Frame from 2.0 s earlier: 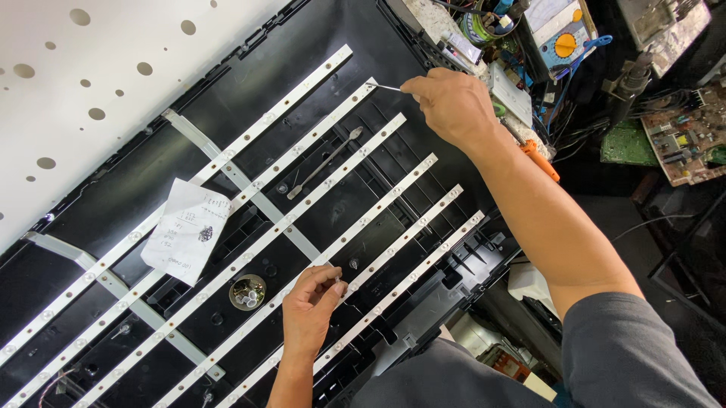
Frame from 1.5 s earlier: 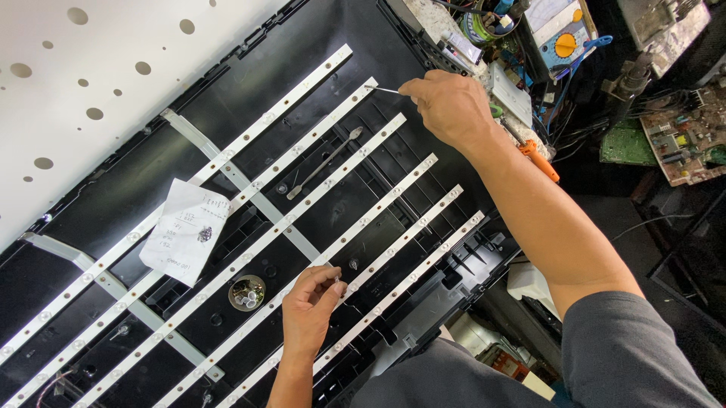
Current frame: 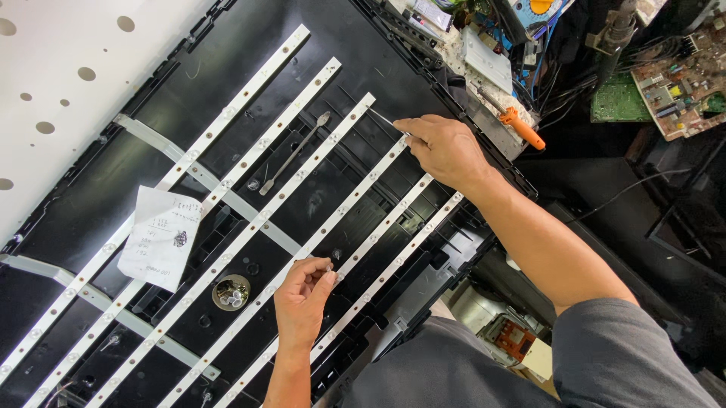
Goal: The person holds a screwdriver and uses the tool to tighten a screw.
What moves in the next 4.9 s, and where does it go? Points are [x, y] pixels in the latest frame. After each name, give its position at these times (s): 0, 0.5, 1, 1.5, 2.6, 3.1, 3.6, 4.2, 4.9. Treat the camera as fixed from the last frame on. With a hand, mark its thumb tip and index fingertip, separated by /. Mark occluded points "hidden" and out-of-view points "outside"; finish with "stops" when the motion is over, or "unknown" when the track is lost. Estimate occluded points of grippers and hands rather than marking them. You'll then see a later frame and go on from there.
green-handled screwdriver: [395, 127] [397, 118] [404, 120] [401, 119] [404, 116] [400, 118] [398, 121] [403, 121] [405, 89]
right hand: [413, 137]/[398, 121] [421, 130]/[400, 121] [426, 124]/[407, 118] [423, 120]/[404, 118] [422, 123]/[406, 114] [419, 123]/[401, 117] [414, 126]/[399, 121] [415, 128]/[403, 118] [426, 80]/[406, 88]

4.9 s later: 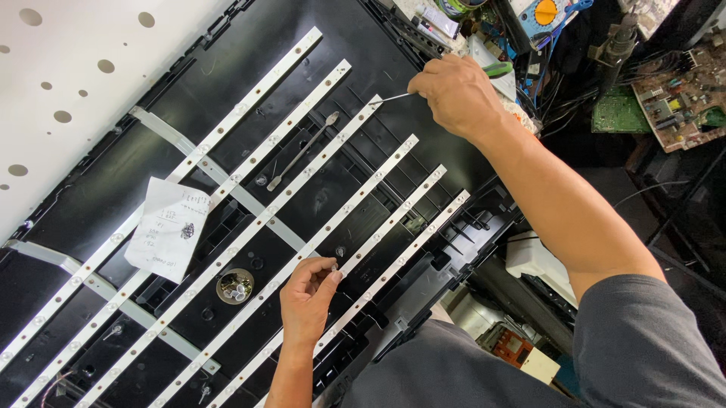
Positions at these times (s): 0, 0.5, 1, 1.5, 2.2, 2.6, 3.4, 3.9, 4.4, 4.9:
green-handled screwdriver: [412, 93] [412, 94] [415, 85] [411, 83] [407, 81] [409, 79] [409, 77] [332, 123] [222, 227] [224, 224]
paper slip with a dab of dark glue: [168, 229] [168, 229] [168, 229] [168, 229] [168, 229] [168, 229] [168, 229] [168, 229] [175, 216] [184, 217]
left hand: [338, 275]/[337, 263] [337, 275]/[336, 263] [337, 275]/[335, 263] [340, 274]/[338, 262] [343, 273]/[340, 261] [342, 274]/[339, 262] [337, 275]/[335, 264] [249, 301]/[248, 285] [187, 256]/[183, 249] [199, 255]/[193, 247]
right hand: [433, 85]/[413, 92] [434, 87]/[413, 93] [432, 75]/[413, 81] [427, 71]/[411, 79] [421, 63]/[411, 78] [416, 69]/[407, 76] [415, 72]/[407, 76] [353, 126]/[341, 120] [249, 226]/[227, 225] [251, 224]/[229, 223]

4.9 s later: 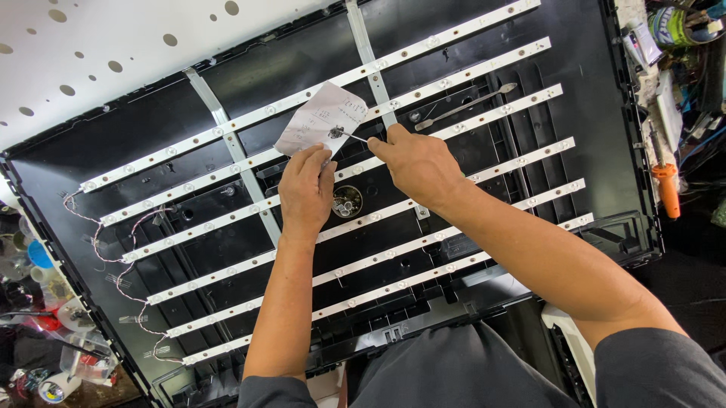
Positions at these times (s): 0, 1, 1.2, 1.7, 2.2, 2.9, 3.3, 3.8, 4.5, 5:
green-handled screwdriver: [370, 142] [514, 170] [508, 148] [501, 137] [503, 136] [503, 136] [515, 148] [569, 142] [564, 130] [565, 130]
paper slip with a dab of dark glue: [322, 122] [314, 126] [308, 126] [311, 127] [312, 127] [315, 127] [317, 128] [320, 129] [323, 130] [326, 129]
right hand: [392, 152]/[373, 143] [516, 160]/[513, 162] [519, 134]/[516, 145] [513, 120]/[511, 129] [515, 118]/[512, 127] [510, 121]/[509, 131] [522, 134]/[520, 145] [578, 151]/[562, 141] [574, 143]/[561, 135] [573, 137]/[565, 131]

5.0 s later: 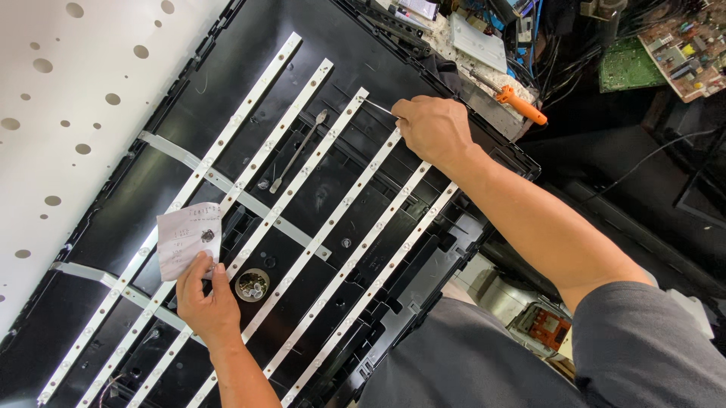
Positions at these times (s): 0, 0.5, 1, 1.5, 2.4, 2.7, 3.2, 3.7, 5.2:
green-handled screwdriver: [395, 114] [396, 111] [394, 113] [398, 114] [514, 133] stops
left hand: [218, 265]/[209, 258] [218, 265]/[209, 257] [219, 264]/[208, 257] [215, 266]/[207, 257] [349, 112]/[344, 80] [353, 111]/[348, 79] [352, 110]/[348, 79] [354, 110]/[350, 80] [355, 110]/[352, 101]
right hand: [404, 117]/[397, 115] [411, 114]/[397, 109] [411, 120]/[397, 116] [410, 115]/[399, 114] [487, 141]/[491, 135] stops

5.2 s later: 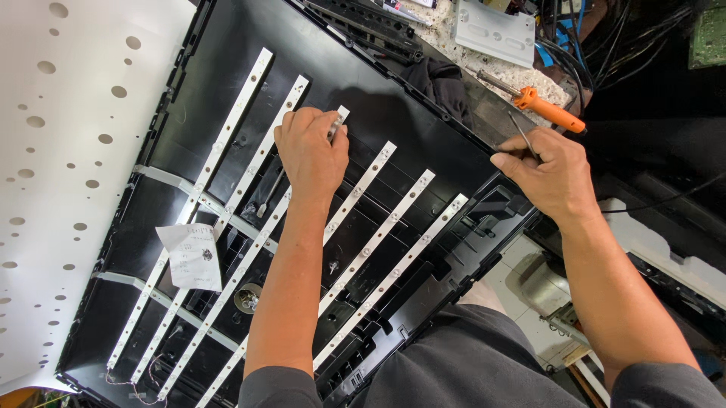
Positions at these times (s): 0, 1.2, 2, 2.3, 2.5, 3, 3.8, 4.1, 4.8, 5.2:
green-handled screwdriver: [531, 148] [531, 148] [531, 149] [531, 150] [532, 150] [531, 141] [542, 133] [546, 130] [533, 144] [532, 145]
small clear LED lens: hidden hidden hidden hidden hidden hidden hidden hidden [257, 122] [290, 91]
left hand: [342, 127]/[338, 117] [339, 121]/[340, 120] [333, 122]/[330, 119] [332, 116]/[326, 122] [334, 118]/[326, 125] [329, 114]/[324, 131] [255, 303]/[253, 301] [259, 299]/[258, 297] [254, 125]/[260, 117] [291, 95]/[293, 89]
right hand: [497, 159]/[501, 154] [497, 158]/[503, 155] [493, 157]/[503, 146] [493, 155]/[504, 145] [495, 155]/[504, 145] [498, 153]/[504, 151] [531, 126]/[534, 123] [516, 144]/[520, 137] [501, 155]/[508, 155] [499, 156]/[506, 155]

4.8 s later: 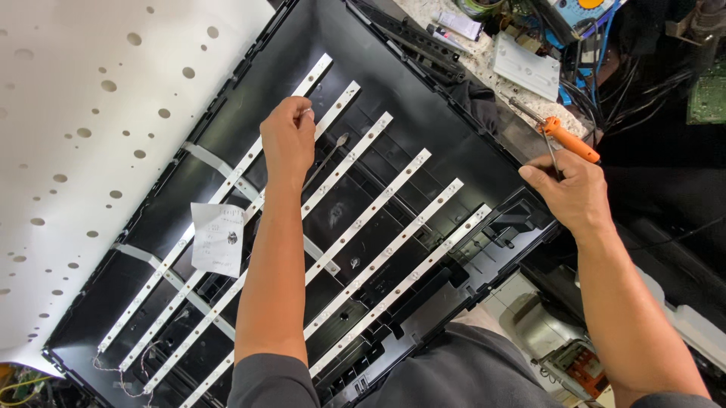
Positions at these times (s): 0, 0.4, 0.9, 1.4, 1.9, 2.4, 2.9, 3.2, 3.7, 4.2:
small clear LED lens: [309, 112] [341, 90] [347, 92] stops
left hand: [306, 114]/[312, 108] [341, 94]/[345, 89] [348, 98]/[349, 85] [345, 99]/[349, 84] [349, 98]/[344, 86] [349, 97]/[347, 92] [352, 101]/[344, 88] [352, 103]/[343, 90] [351, 99]/[347, 93] [351, 100]/[349, 95]

